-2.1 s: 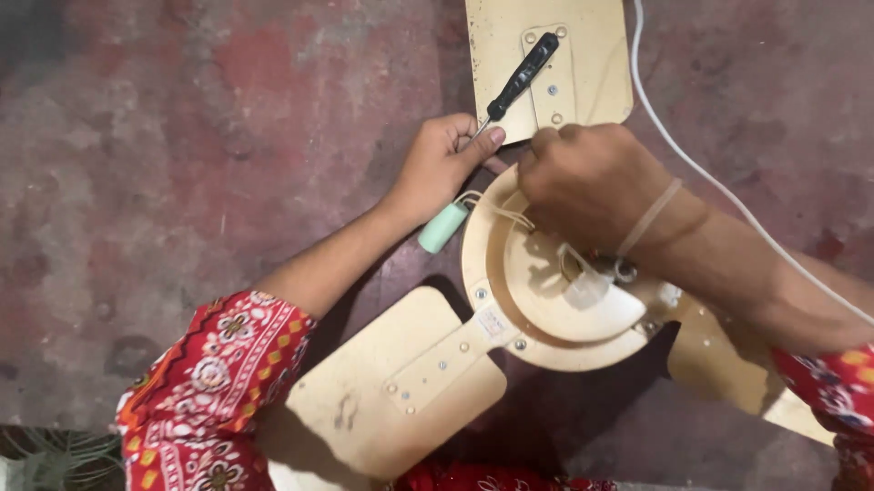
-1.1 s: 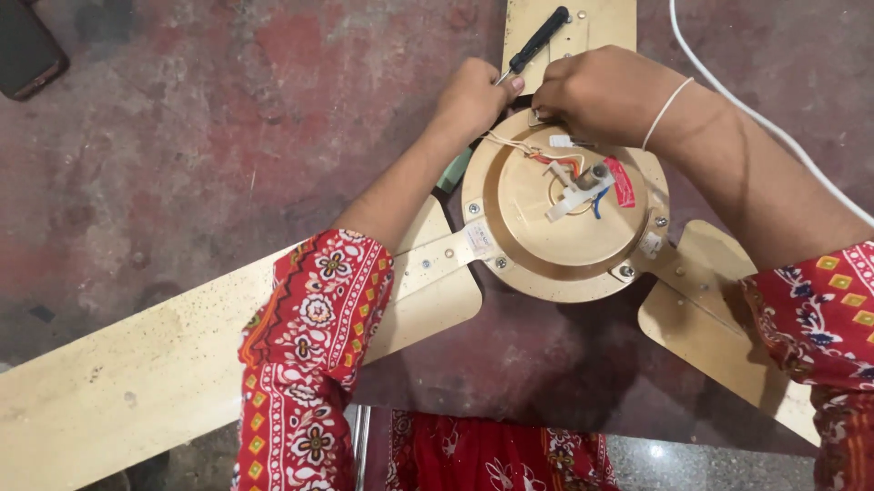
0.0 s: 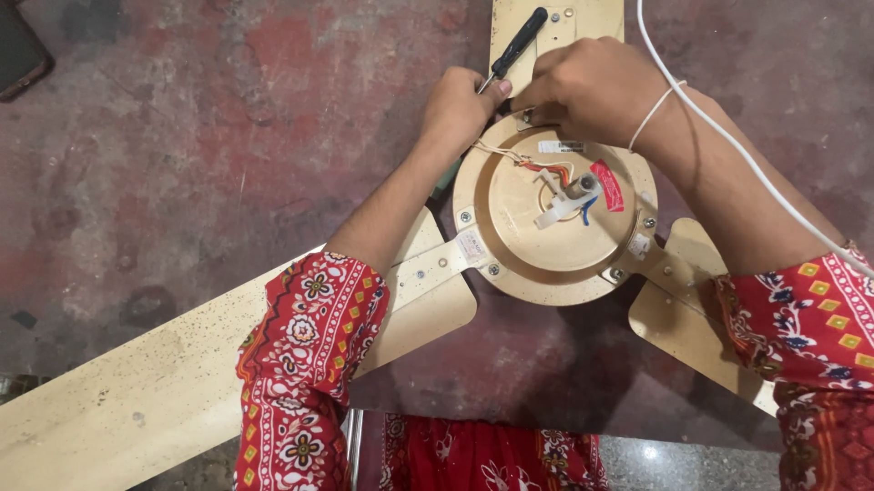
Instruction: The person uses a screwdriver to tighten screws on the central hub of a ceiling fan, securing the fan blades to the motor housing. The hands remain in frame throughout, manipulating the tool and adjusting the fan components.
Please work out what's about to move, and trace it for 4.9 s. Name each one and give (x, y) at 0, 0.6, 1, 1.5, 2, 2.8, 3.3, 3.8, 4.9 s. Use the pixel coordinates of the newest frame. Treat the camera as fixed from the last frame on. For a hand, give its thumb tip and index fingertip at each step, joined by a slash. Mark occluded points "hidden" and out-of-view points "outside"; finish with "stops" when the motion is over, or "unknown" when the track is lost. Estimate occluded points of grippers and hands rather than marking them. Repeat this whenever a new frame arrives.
black-handled screwdriver: (503, 64) (501, 68) (488, 67) (566, 65) (598, 59) (582, 67) (571, 63) (557, 68) (564, 67)
left hand: (508, 83)/(494, 108) (508, 86)/(489, 108) (482, 76)/(470, 98) (524, 92)/(536, 77) (519, 119)/(528, 107) (518, 119)/(529, 109) (518, 120)/(529, 108) (525, 125)/(531, 112) (525, 127)/(521, 117)
right hand: (550, 124)/(521, 112) (539, 124)/(547, 118) (527, 96)/(547, 102) (565, 43)/(575, 39) (585, 35)/(599, 33) (572, 46)/(586, 40) (582, 37)/(573, 39) (568, 51)/(558, 39) (548, 39)/(583, 20)

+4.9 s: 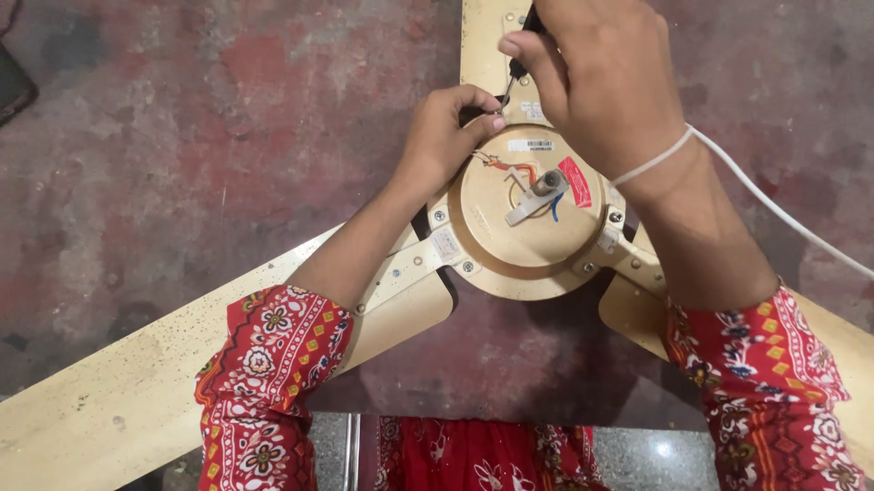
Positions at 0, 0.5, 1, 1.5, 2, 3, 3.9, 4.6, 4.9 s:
black-handled screwdriver: (519, 65) (509, 69) (533, 59) (429, 121) (292, 127) (514, 68) (521, 65) (525, 65) (511, 76)
left hand: (498, 124)/(494, 113) (491, 120)/(501, 109) (499, 125)/(498, 110) (495, 122)/(496, 115) (386, 97)/(383, 74) (504, 86)/(513, 47) (503, 104)/(512, 86) (508, 110)/(507, 95) (504, 109)/(506, 96)
right hand: (506, 37)/(538, 18) (514, 45)/(517, 31) (543, 2)/(551, 10) (523, 73)/(470, 40) (516, 66)/(491, 45) (521, 44)/(528, 34) (538, 34)/(527, 32) (529, 22)/(542, 17) (509, 54)/(527, 29)

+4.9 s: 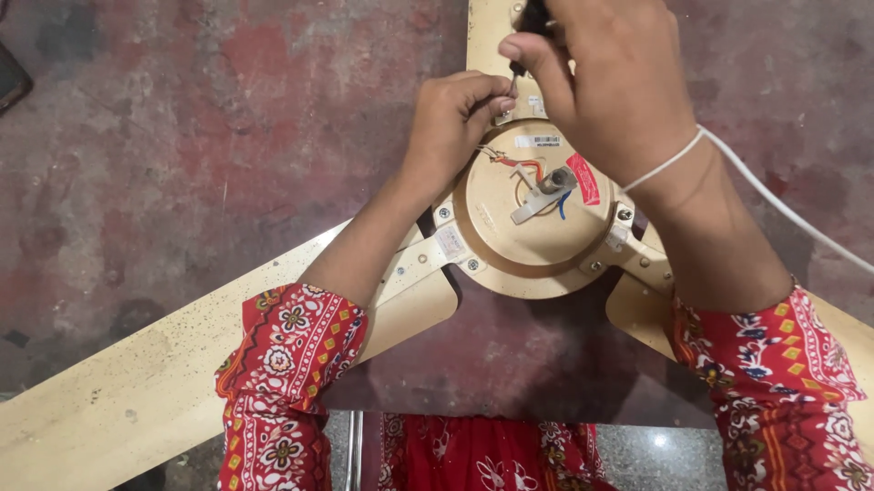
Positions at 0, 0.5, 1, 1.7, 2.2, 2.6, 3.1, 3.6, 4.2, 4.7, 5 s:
right hand: (520, 41)/(539, 15) (534, 36)/(529, 20) (535, 22)/(565, 24) (548, 19)/(544, 12) (496, 15)/(531, 21) (545, 24)/(547, 10) (529, 5)/(551, 14) (528, 19)/outside (526, 26)/(536, 3) (511, 7)/(560, 0) (548, 20)/outside

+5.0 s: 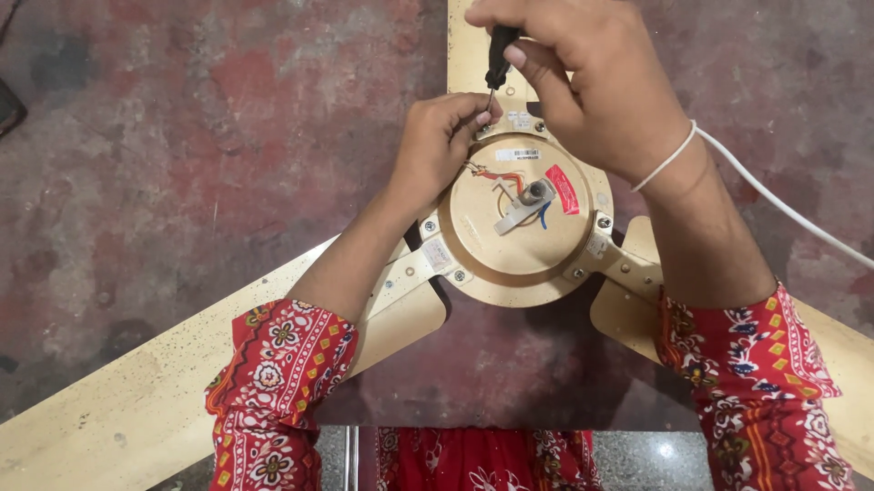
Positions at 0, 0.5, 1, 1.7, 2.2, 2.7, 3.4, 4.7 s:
black-handled screwdriver: (496, 76) (513, 65) (491, 73) (507, 76) (504, 79) (510, 69) (514, 78) (502, 83)
right hand: (516, 44)/(493, 22) (520, 28)/(532, 24) (505, 53)/(510, 16) (499, 34)/(508, 22) (514, 51)/(513, 30) (525, 30)/(535, 32) (516, 43)/(538, 34) (524, 57)/(498, 29)

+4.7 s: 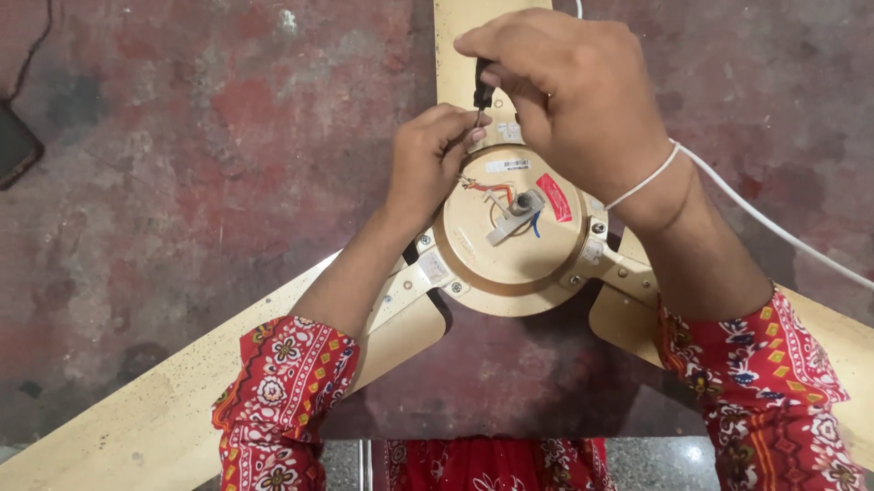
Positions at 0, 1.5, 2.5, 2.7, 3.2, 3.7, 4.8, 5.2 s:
black-handled screwdriver: (483, 95) (496, 94) (485, 92) (477, 97) (512, 84) (523, 96) (633, 236) (592, 193)
left hand: (483, 134)/(483, 122) (473, 140)/(476, 127) (468, 137)/(478, 130) (473, 136)/(480, 125) (495, 135)/(476, 130) (491, 137)/(482, 132) (500, 148)/(482, 137) (489, 125)/(471, 127)
right hand: (496, 72)/(467, 47) (535, 76)/(494, 56) (481, 58)/(497, 32) (472, 68)/(482, 44) (562, 69)/(572, 68) (558, 73)/(561, 60) (676, 257)/(659, 247) (634, 205)/(631, 198)

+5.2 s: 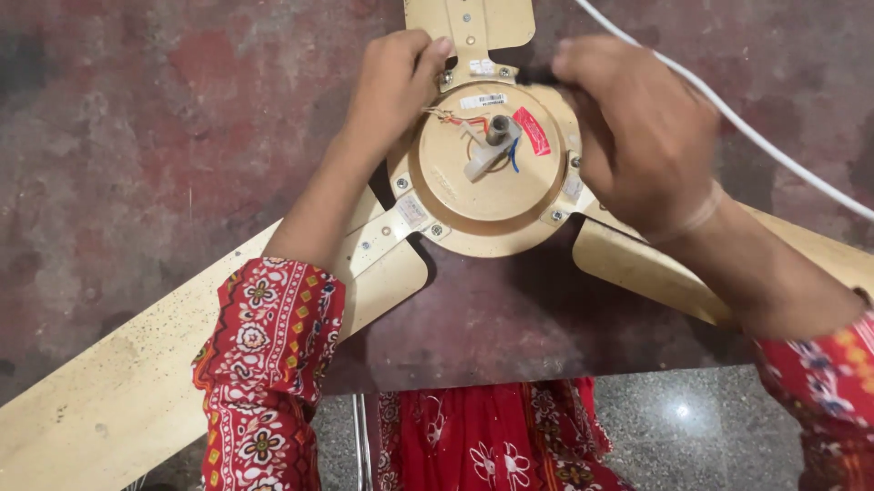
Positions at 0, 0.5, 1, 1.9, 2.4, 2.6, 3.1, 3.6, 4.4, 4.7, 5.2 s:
black-handled screwdriver: (538, 75) outside outside outside outside outside outside outside (468, 2) (483, 9) (479, 9)
small silver screw: (445, 78) (444, 58) hidden hidden hidden hidden hidden hidden hidden (446, 82) (442, 74)
left hand: (450, 55)/(433, 59) (441, 62)/(442, 49) (448, 58)/(447, 47) (439, 69)/(453, 60) (461, 72)/(438, 67) (456, 66)/(441, 64) (432, 76)/(446, 65) (449, 77)/(431, 68) (453, 80)/(438, 69) (439, 89)/(440, 69) (441, 88)/(443, 70)
right hand: (582, 86)/(576, 71) outside outside (469, 22)/outside (464, 23)/outside (462, 26)/(457, 2) (466, 24)/(461, 1) (466, 30)/(463, 3) (462, 18)/outside outside outside

